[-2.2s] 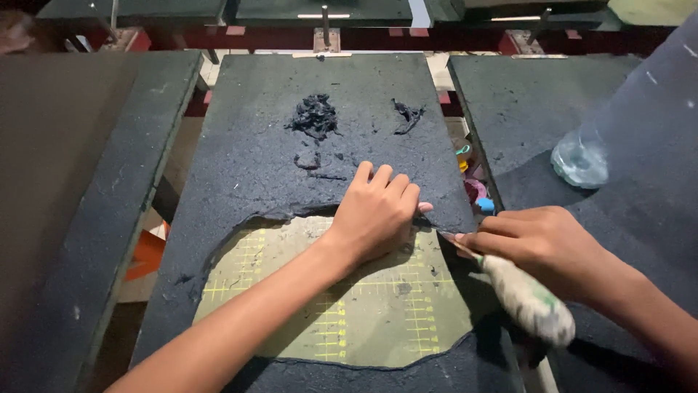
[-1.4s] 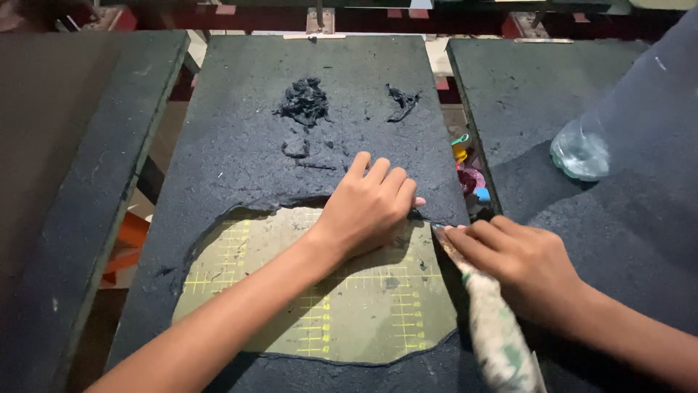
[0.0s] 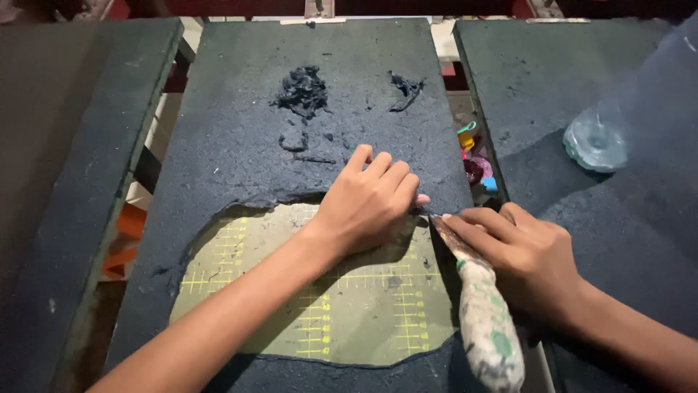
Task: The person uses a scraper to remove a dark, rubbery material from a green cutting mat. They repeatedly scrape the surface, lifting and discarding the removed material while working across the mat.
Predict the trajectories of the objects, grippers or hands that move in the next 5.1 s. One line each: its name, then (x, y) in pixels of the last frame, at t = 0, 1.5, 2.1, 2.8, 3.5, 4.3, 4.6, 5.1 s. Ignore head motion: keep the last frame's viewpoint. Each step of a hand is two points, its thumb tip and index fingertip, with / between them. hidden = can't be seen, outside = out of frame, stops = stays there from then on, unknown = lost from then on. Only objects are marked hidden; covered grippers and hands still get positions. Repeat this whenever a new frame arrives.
scraper with worn white and green handle: (480, 297) (512, 298) (516, 308) (573, 293) (473, 293) (538, 310) (550, 300) (484, 306)
dark rubbery sheet: (305, 178) (308, 179) (307, 178) (305, 176) (303, 176) (306, 176) (305, 175) (364, 169)
left hand: (430, 195)/(398, 195) (420, 191)/(395, 193) (416, 192)/(395, 193) (416, 190)/(397, 194) (437, 200)/(403, 191) (430, 191)/(410, 187) (425, 198)/(386, 190) (336, 226)/(338, 192)
right hand: (452, 232)/(449, 221) (478, 219)/(499, 223) (474, 257)/(495, 261) (484, 227)/(486, 231) (465, 239)/(459, 229) (470, 235)/(456, 222) (474, 235)/(462, 222) (451, 320)/(444, 252)

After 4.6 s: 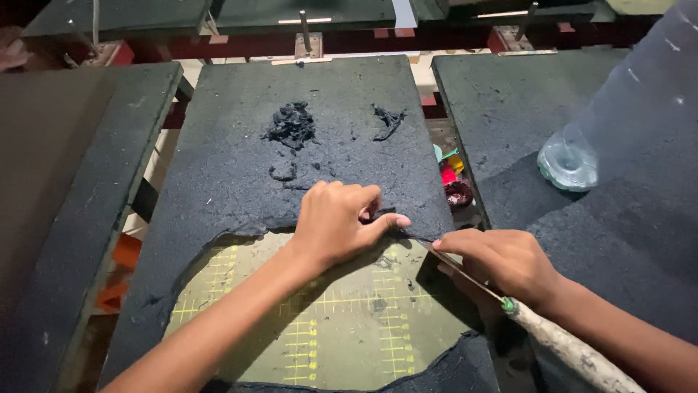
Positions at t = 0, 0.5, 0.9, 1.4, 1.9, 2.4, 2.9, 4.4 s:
scraper with worn white and green handle: (523, 317) (465, 326) (417, 308) (310, 319) (294, 295) (290, 304) (304, 304) (393, 245)
dark rubbery sheet: (290, 203) (346, 196) (333, 189) (316, 195) (311, 184) (316, 186) (324, 186) (329, 174)
left hand: (404, 222)/(368, 215) (321, 251)/(323, 218) (312, 194)/(317, 205) (289, 228)/(293, 207) (290, 204)/(286, 207) (301, 232)/(302, 206) (329, 223)/(318, 212) (341, 188)/(300, 189)
right hand: (450, 256)/(438, 243) (434, 341)/(424, 273) (419, 343)/(419, 320) (300, 365)/(290, 335) (299, 353)/(277, 312) (312, 342)/(317, 312) (340, 334)/(305, 301) (446, 311)/(406, 239)

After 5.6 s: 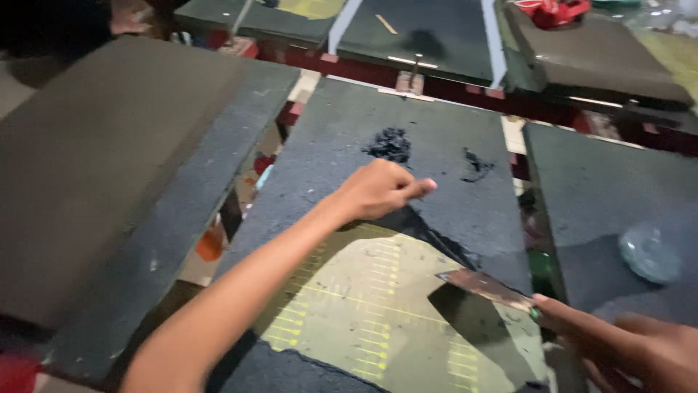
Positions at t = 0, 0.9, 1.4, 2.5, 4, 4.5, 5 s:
scraper with worn white and green handle: (518, 303) (597, 341) (488, 329) (499, 326) (514, 365) (438, 320) (388, 304)
dark rubbery sheet: (417, 207) (409, 202) (386, 201) (386, 209) (402, 206) (385, 208) (380, 211)
left hand: (434, 185)/(388, 195) (499, 276)/(454, 254) (504, 259)/(464, 249) (503, 245)/(462, 239) (378, 196)/(355, 186) (326, 226)/(311, 223) (309, 210)/(299, 221)
right hand: (570, 378)/(535, 288) (649, 387)/(637, 353) (521, 384)/(520, 340) (532, 386)/(526, 330) outside/(547, 374) (490, 345)/(475, 325) (403, 371)/(407, 347)

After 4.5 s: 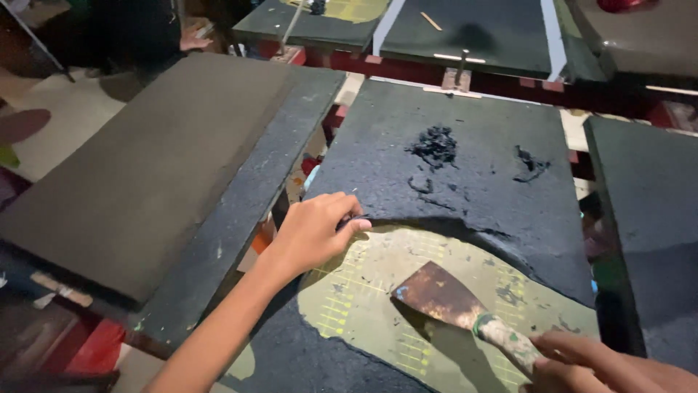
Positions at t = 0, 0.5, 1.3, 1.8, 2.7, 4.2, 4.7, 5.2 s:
scraper with worn white and green handle: (480, 323) (427, 302) (406, 301) (398, 286) (388, 305) (417, 190) (402, 318) (398, 294)
dark rubbery sheet: (425, 207) (420, 210) (427, 203) (431, 196) (424, 200) (398, 177) (407, 207) (404, 207)
left hand: (366, 224)/(353, 221) (351, 208)/(341, 219) (350, 209)/(338, 218) (354, 213)/(341, 216) (355, 213)/(340, 217) (337, 216)/(320, 216) (322, 243)/(305, 254) (308, 235)/(299, 251)
right hand: (537, 353)/(521, 331) (441, 368)/(445, 344) (382, 275)/(374, 250) (369, 243)/(371, 240) (355, 264)/(354, 255) (368, 226)/(358, 224) (376, 314)/(334, 313) (356, 277)/(333, 278)

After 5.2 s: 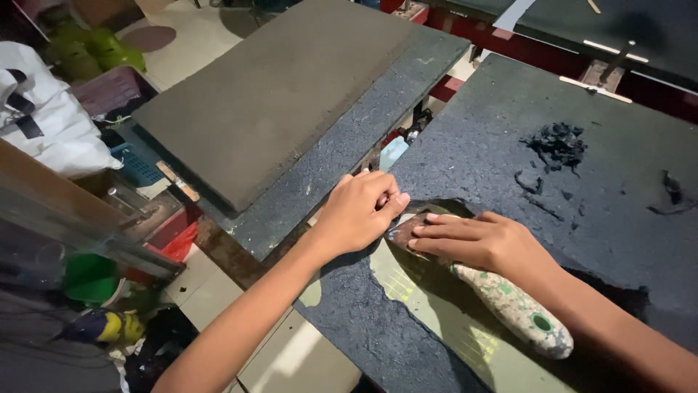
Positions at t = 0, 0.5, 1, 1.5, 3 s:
dark rubbery sheet: (518, 199) (524, 202) (547, 209) (552, 215) (548, 216)
left hand: (403, 198)/(388, 210) (410, 200)/(395, 205) (410, 197)/(395, 185) (406, 200)/(405, 195) (393, 213)/(378, 231)
right hand: (441, 252)/(417, 246) (445, 260)/(427, 245) (449, 263)/(430, 242) (451, 253)/(434, 241) (447, 260)/(424, 246)

